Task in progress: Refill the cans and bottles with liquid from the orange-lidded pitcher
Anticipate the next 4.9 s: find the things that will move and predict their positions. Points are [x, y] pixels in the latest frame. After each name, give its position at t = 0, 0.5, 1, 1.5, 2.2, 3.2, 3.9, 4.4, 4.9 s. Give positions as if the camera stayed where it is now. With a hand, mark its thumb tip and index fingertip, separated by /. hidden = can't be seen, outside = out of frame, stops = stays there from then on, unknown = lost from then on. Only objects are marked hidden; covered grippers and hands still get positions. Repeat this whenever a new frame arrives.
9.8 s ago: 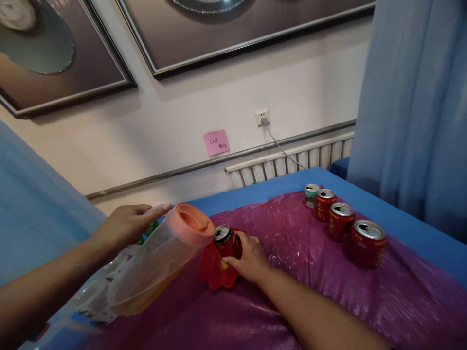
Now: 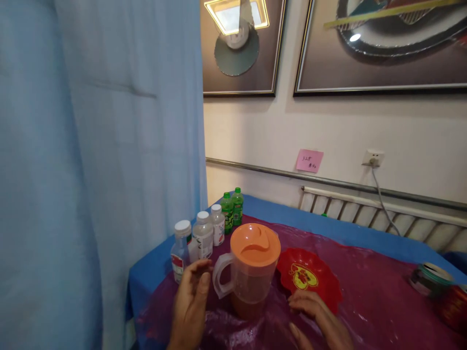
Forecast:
clear bottle with red and green label: [183, 256] [176, 251] [268, 296] [307, 256] [305, 259] [303, 258] stops
white bottle cap: [182, 227] [171, 225] [277, 245] [345, 263] [344, 265] [343, 263] stops

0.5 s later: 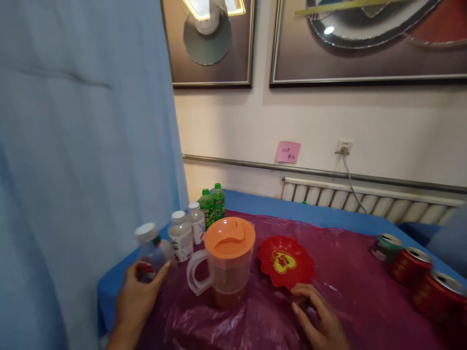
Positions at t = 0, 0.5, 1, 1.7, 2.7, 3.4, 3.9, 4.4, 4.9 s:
clear bottle with red and green label: [153, 258] [250, 288] [287, 244] [285, 248] [284, 247] stops
white bottle cap: [146, 231] [258, 238] [320, 247] [320, 248] [319, 247] [317, 245] [316, 244] [317, 245] [329, 242]
left hand: [168, 260]/[151, 267] [266, 306]/[245, 264] [286, 249]/[294, 233] [287, 251]/[293, 235] [285, 249]/[292, 234] [286, 248]/[291, 233] [285, 248]/[290, 233] [286, 248]/[291, 233] [291, 249]/[290, 232]
right hand: [297, 304]/[293, 297] [328, 273]/[322, 283] [332, 238]/[325, 239] [329, 243]/[322, 239] [329, 241]/[321, 239] [330, 243]/[325, 234] [330, 244]/[325, 233] [329, 242]/[323, 238] [342, 239]/[333, 230]

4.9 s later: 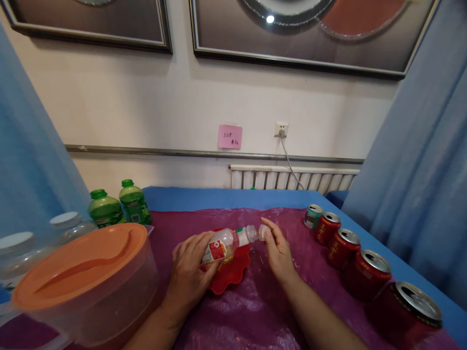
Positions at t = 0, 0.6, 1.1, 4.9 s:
white bottle cap: [264, 232] [260, 243] [261, 289] hidden
right hand: [268, 230]/[262, 221] [261, 241]/[268, 239] [263, 300]/[265, 295] [219, 263]/[229, 230]

